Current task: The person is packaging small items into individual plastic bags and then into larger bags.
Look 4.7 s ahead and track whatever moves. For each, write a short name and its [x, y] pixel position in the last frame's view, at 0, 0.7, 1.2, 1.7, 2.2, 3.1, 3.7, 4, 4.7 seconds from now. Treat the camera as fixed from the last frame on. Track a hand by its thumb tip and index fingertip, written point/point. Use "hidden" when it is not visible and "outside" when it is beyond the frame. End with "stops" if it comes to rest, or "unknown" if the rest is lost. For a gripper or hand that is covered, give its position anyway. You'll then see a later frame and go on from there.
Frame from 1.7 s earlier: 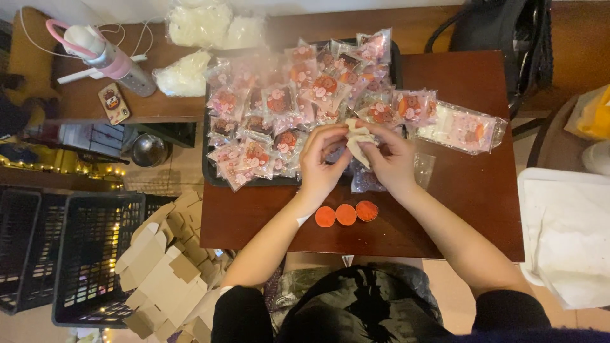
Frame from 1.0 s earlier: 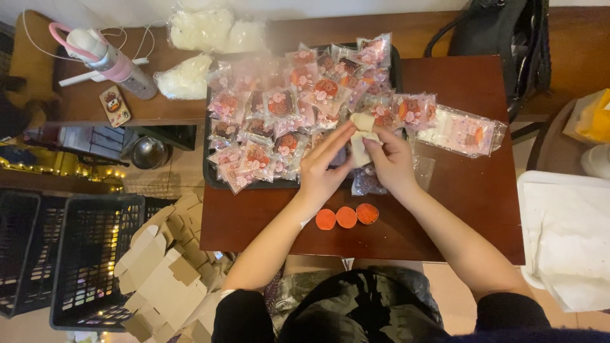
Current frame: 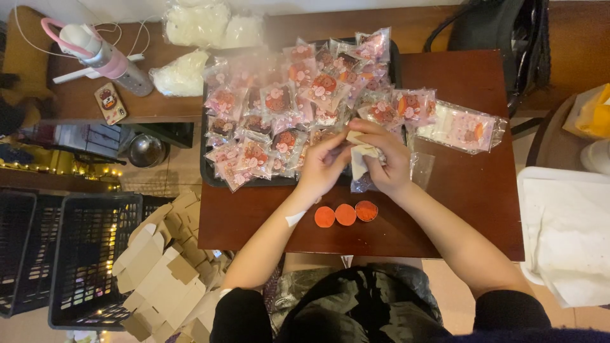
crumpled white tissue: [362, 155] [369, 144] [371, 146] [368, 148] [371, 149] [465, 93] [472, 79] [458, 87] [407, 75]
orange tealight candle: hidden hidden [356, 143] [352, 140] [356, 144] [286, 202] [290, 200] [289, 203] [296, 206]
left hand: [350, 152]/[351, 130] [359, 163]/[364, 138] [358, 159]/[357, 131] [352, 155]/[345, 131] [358, 162]/[349, 132] [288, 214]/[287, 191] [294, 209]/[292, 186] [292, 210]/[289, 187] [299, 215]/[296, 194]
right hand: [365, 150]/[356, 136] [369, 146]/[360, 124] [370, 144]/[366, 134] [363, 152]/[361, 138] [365, 151]/[364, 134] [480, 73]/[460, 98] [484, 75]/[490, 61] [466, 92]/[482, 60] [406, 64]/[403, 68]

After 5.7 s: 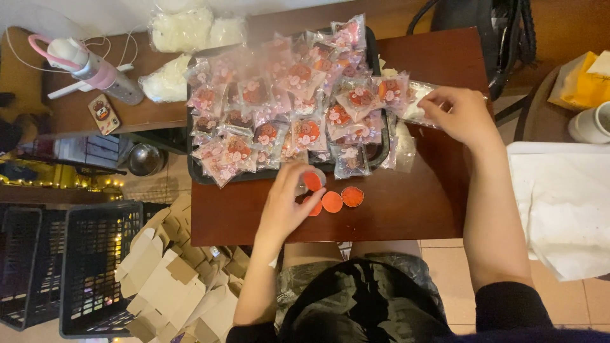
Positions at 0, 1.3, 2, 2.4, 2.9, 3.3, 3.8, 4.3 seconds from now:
crumpled white tissue: [387, 71] [380, 64] [430, 39] [359, 111] [335, 119] [332, 136] [332, 137] [334, 143]
orange tealight candle: [312, 180] hidden hidden hidden [275, 200] stops
orange tealight candle: [314, 207] [314, 207] [302, 211] [333, 137] [336, 135] hidden hidden hidden
left hand: [323, 191]/[311, 167] [314, 221]/[304, 191] [313, 221]/[305, 196] [345, 152]/[337, 124] [343, 149]/[329, 126] [333, 155]/[321, 138] [330, 150]/[324, 134] [327, 146]/[335, 133]
right hand: [424, 103]/[426, 101] [392, 69]/[385, 52] [444, 40]/[441, 39] [374, 106]/[367, 93] [350, 143]/[344, 125] [342, 162]/[338, 143] [340, 154]/[342, 144] [341, 156]/[329, 131]

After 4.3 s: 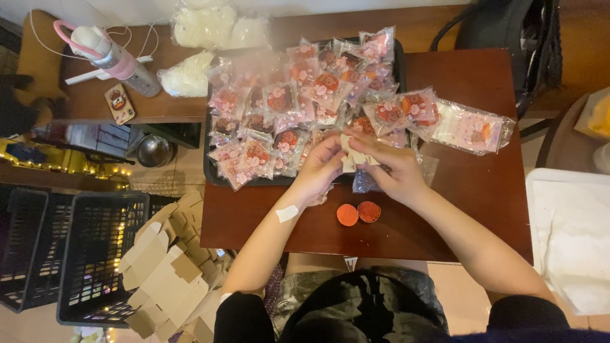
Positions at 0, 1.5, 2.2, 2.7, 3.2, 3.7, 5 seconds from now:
crumpled white tissue: [355, 154] [380, 124] [376, 129] [381, 124] [364, 134] [358, 143] [368, 150]
orange tealight candle: hidden [343, 154] [333, 199] [327, 227] stops
orange tealight candle: [347, 214] [347, 214] [347, 214] [369, 146] [357, 144] hidden hidden
left hand: [343, 155]/[352, 142] [349, 161]/[342, 129] [346, 239]/[347, 198] [372, 169]/[368, 136] [360, 157]/[351, 127] [348, 155]/[352, 141] [356, 166]/[358, 150]
right hand: [359, 166]/[349, 141] [387, 130]/[384, 120] [383, 134]/[380, 118] [383, 131]/[378, 116] [367, 155]/[363, 135] [365, 165]/[359, 146] [368, 166]/[370, 151]

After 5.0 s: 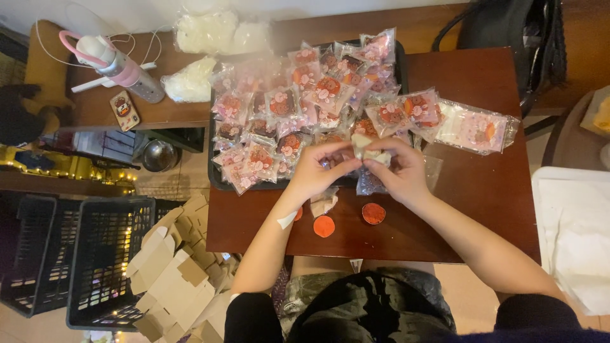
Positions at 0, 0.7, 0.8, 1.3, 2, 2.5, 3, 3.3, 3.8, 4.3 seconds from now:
crumpled white tissue: [368, 150] [393, 127] [397, 126] [400, 128] [376, 123] [380, 134] [372, 139] [372, 144] [375, 141] [387, 145]
orange tealight candle: hidden [359, 194] [362, 217] [358, 218] [351, 220] stops
darker orange tealight candle: [374, 213] [374, 213] [374, 213] [374, 213] [373, 139] [370, 142] [362, 145] [360, 145] [360, 144] [361, 139]
left hand: [356, 166]/[359, 150] [359, 203]/[354, 180] [358, 228]/[355, 206] [373, 236]/[365, 205] [372, 155]/[369, 124] [372, 159]/[363, 134] [364, 153]/[358, 140] [364, 155]/[360, 134] [366, 161]/[358, 127] [365, 158]/[357, 124]
right hand: [369, 166]/[370, 151] [396, 132]/[397, 120] [402, 130]/[402, 119] [402, 130]/[401, 118] [392, 138]/[378, 122] [380, 151]/[381, 138] [378, 160]/[373, 133] [382, 158]/[378, 142] [383, 156]/[373, 137] [382, 151]/[378, 140]

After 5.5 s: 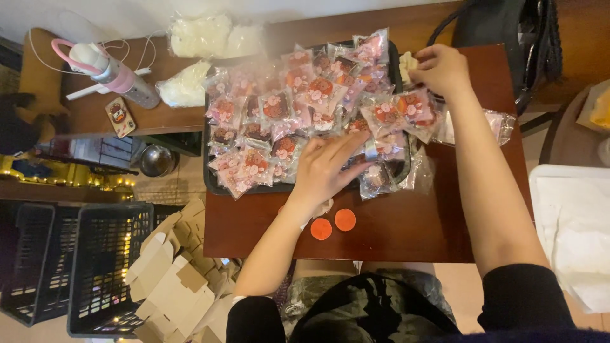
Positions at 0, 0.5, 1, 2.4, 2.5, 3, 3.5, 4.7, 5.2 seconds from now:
crumpled white tissue: [408, 67] [404, 84] [412, 90] stops
darker orange tealight candle: [370, 150] [370, 151] [376, 161] [388, 187] [393, 183] [375, 160] [384, 181] [405, 154] [404, 158]
small pink printed plastic bag: hidden hidden hidden [498, 107] [438, 145] [385, 149] [396, 160] [362, 164] [375, 185]
left hand: [369, 163]/[364, 133] [368, 164]/[364, 134] [377, 174]/[380, 143] [389, 208]/[393, 180] [384, 191]/[390, 168] [370, 169]/[372, 150] [391, 194]/[382, 168] [358, 160]/[355, 141] [371, 175]/[372, 171]
right hand: [414, 74]/[420, 56] [404, 81]/[403, 80] [451, 109]/[452, 98] [508, 107]/[533, 90] [450, 139]/[449, 138] [405, 175]/[408, 160] [402, 167]/[411, 144] [407, 169]/[409, 139] [410, 172]/[407, 141]

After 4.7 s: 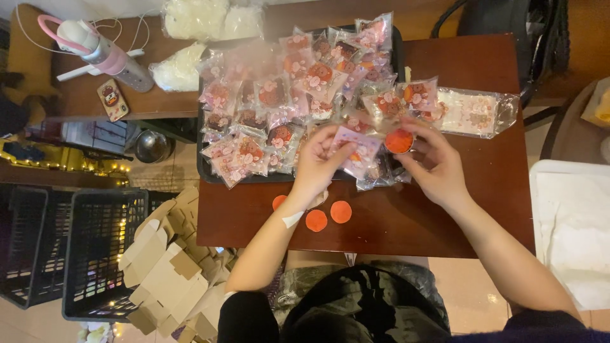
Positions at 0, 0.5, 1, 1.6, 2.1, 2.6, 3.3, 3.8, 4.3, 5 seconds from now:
darker orange tealight candle: [398, 141] [398, 145] [387, 161] [382, 160] [376, 173] [381, 169] hidden hidden hidden hidden
small pink printed plastic bag: [355, 152] [368, 173] [373, 181] [378, 181] [376, 171] [380, 166] [387, 180] [379, 179] [376, 190] [375, 193]
left hand: [351, 147]/[348, 127] [364, 162]/[365, 159] [369, 175]/[372, 171] [371, 176]/[378, 164] [370, 174]/[374, 149] [361, 159]/[363, 150] [384, 187]/[372, 138] [375, 170]/[372, 160] [381, 182]/[381, 166] [380, 184]/[378, 174]
right hand: [400, 157]/[403, 126] [403, 160]/[401, 129] [401, 171]/[392, 146] [400, 172]/[397, 150] [393, 181]/[386, 163] [403, 159]/[402, 150] [403, 159]/[403, 146] [395, 162]/[398, 131] [382, 174]/[382, 163] [383, 176]/[384, 168]

